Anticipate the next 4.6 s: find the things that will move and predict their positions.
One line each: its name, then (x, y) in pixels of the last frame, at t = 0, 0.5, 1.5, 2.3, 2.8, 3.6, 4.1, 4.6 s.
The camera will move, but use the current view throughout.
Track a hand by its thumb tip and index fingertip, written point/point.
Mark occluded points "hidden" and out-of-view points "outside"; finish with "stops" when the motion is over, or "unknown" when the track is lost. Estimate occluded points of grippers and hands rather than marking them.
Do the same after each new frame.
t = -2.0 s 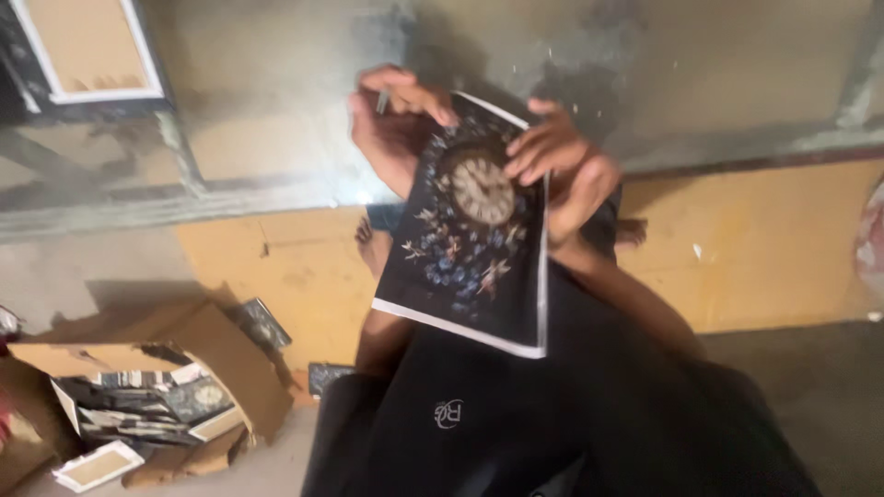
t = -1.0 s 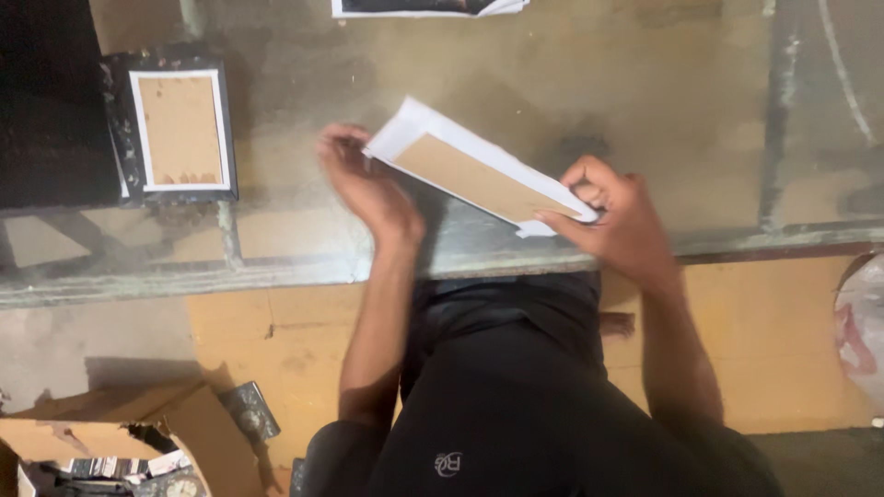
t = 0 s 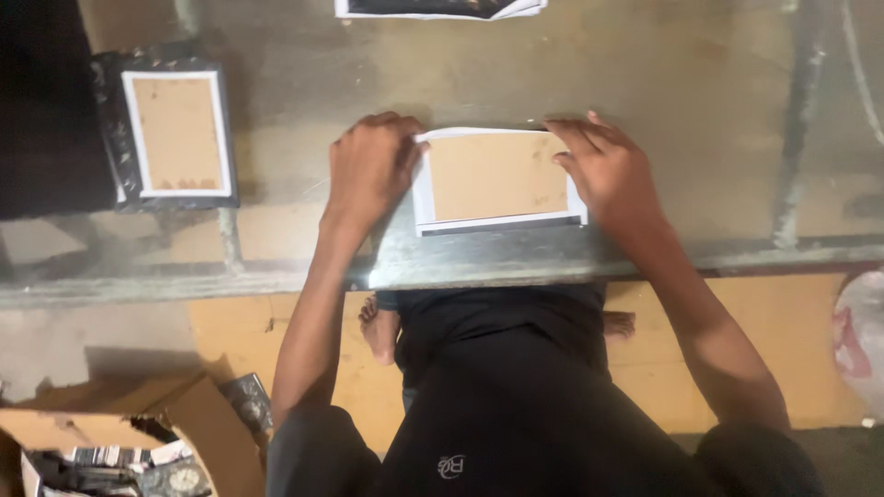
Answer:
clock-print cover on cardboard: (497, 177) (495, 172) (515, 181) (529, 176) (531, 196) stops
left hand: (422, 152)/(421, 136) (421, 131)/(431, 87) (513, 183)/(489, 138) (491, 192)/(480, 192) (484, 141)/(499, 134) (491, 120)/(503, 125) (492, 105)/(520, 115) (504, 126)/(507, 111)
right hand: (554, 157)/(550, 122) (558, 154)/(553, 119) (534, 206)/(589, 126) (559, 200)/(648, 140) (601, 103)/(568, 114) (571, 124)/(558, 119) stops

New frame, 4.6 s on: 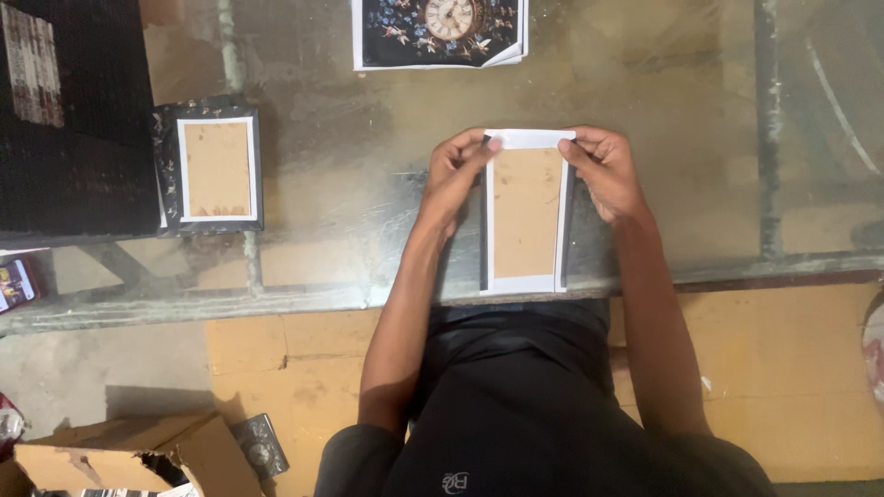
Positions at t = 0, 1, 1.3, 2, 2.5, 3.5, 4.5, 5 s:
clock-print cover on cardboard: (526, 211) (521, 214) (512, 224) (507, 218) (511, 226) (576, 190) (531, 233) (530, 240)
left hand: (501, 146)/(503, 134) (491, 163)/(498, 151) (503, 193)/(506, 145) (502, 60)/(505, 42) (575, 84)/(576, 58) (514, 246)/(525, 211) (489, 181)/(508, 186) (494, 199)/(500, 193)
right hand: (563, 143)/(551, 140) (556, 153)/(545, 146) (541, 175)/(541, 162) (520, 214)/(521, 172) (517, 222)/(586, 142) (614, 225)/(641, 185) (579, 201)/(574, 193) (578, 191)/(568, 188)

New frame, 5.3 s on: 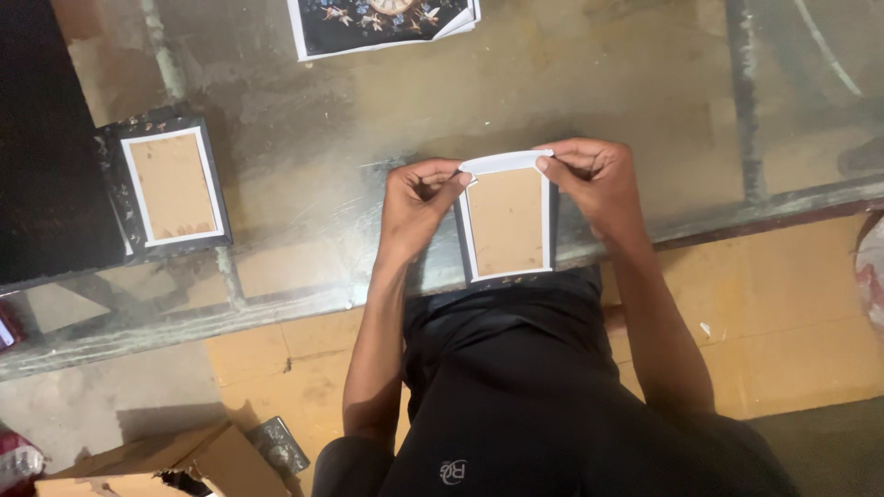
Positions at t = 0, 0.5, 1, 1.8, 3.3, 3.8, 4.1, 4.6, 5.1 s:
clock-print cover on cardboard: (506, 218) (501, 220) (494, 222) (498, 219) (499, 217) (499, 212) (385, 49) (92, 175) (59, 184)
left hand: (469, 177)/(473, 169) (445, 177)/(458, 165) (476, 199)/(476, 161) (468, 154)/(478, 157) (493, 87)/(504, 23) (508, 146)/(481, 125) (320, 107)/(307, 78) (55, 258)/(88, 225) outside/(53, 250)
right hand: (542, 163)/(538, 155) (532, 165)/(528, 149) (518, 166)/(520, 153) (500, 200)/(493, 156) (498, 188)/(613, 86) (490, 257)/(536, 130) (529, 192)/(618, 125) (542, 171)/(605, 119) (547, 170)/(601, 122)

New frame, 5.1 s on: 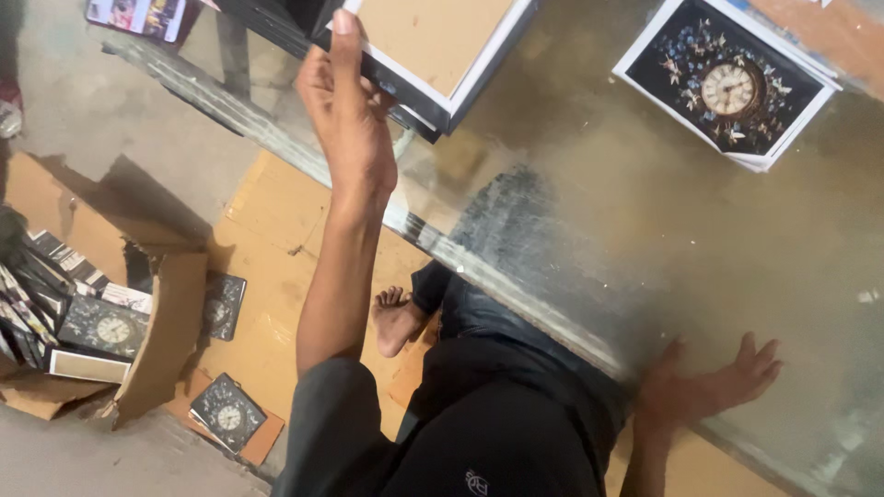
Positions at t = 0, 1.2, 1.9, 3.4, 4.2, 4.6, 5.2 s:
stack of black clock-print covers: hidden (375, 27) (404, 44) (416, 32) (652, 352) (714, 356) (788, 419)
left hand: (336, 25)/(360, 62) (374, 174)/(366, 150) (369, 170)/(366, 152) (366, 148)/(365, 138) (377, 183)/(375, 169) (389, 193)/(385, 177) (414, 177)/(389, 161)
right hand: (684, 333)/(752, 337) (432, 44)/(468, 22) (434, 33)/(437, 35) (456, 48)/(478, 28) (684, 377)/(668, 344) (734, 356)/(716, 336) (796, 407)/(767, 360)

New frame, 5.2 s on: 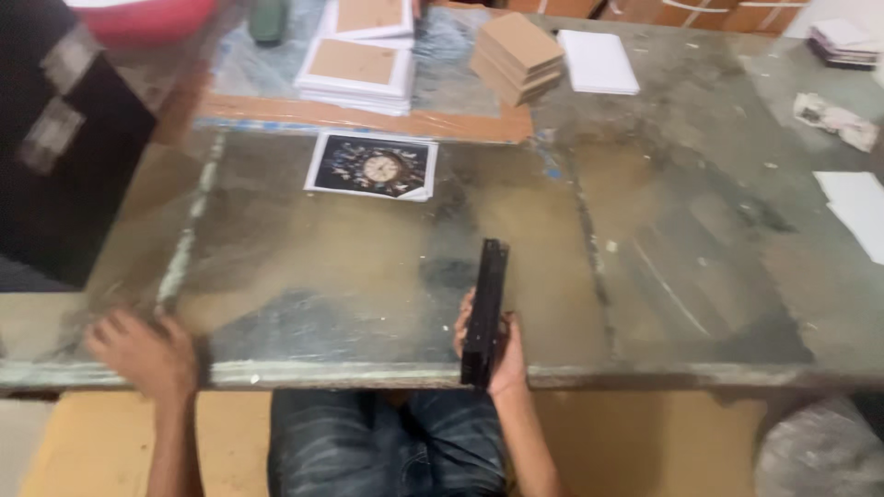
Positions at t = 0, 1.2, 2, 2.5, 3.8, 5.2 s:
stack of black clock-print covers: (485, 313) (377, 258) (349, 240) (364, 245) (180, 221) (164, 198)
clock-print cover on cardboard: (372, 166) (372, 166) (372, 166) (372, 166) (372, 166) (375, 127)
left hand: (170, 319)/(138, 317) (358, 296)/(346, 244) (358, 272)/(356, 244) (352, 255)/(350, 233) (190, 328)/(170, 314) (371, 110)/(367, 101)
right hand: (516, 313)/(480, 295) (387, 309)/(425, 259) (420, 309)/(441, 253) (378, 310)/(424, 271) (216, 226)/(251, 220) (476, 294)/(500, 274)

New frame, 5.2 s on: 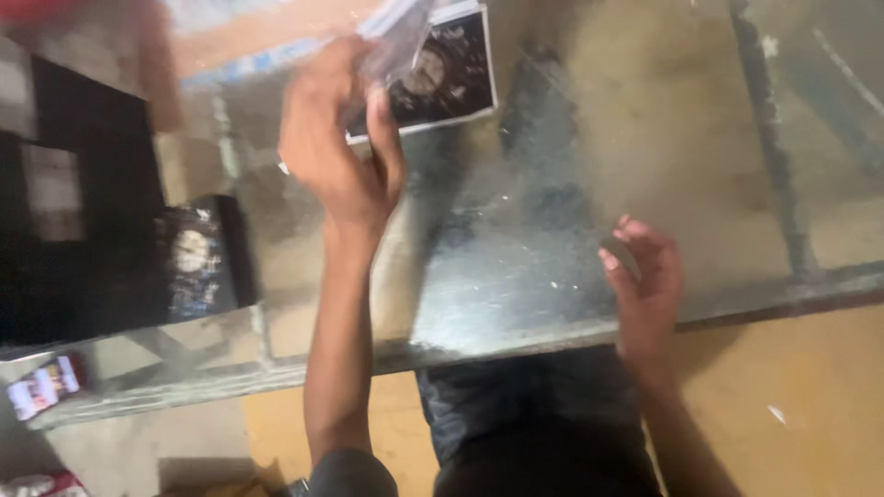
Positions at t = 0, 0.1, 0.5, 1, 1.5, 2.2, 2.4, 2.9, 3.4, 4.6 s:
clock-print cover on cardboard: (387, 58) (462, 138) (488, 244) (478, 274) (484, 234) (468, 241) (484, 201) (513, 282) (494, 240) (526, 279)
left hand: (373, 87)/(359, 75) (369, 136)/(372, 131) (314, 178)/(334, 162) (445, 264)/(474, 231) (443, 239)/(458, 197) (441, 200)/(419, 190) (440, 233)/(441, 246) (462, 271)/(494, 232) (456, 243)/(468, 214) (485, 244)/(499, 228)
right hand: (594, 263)/(626, 227) (573, 269)/(624, 191) (561, 278)/(570, 260) (520, 240)/(505, 216) (504, 210)/(496, 190) (453, 286)/(476, 183) (493, 247)/(589, 169) (555, 264)/(545, 250) (501, 263)/(496, 208) (591, 212)/(575, 232)

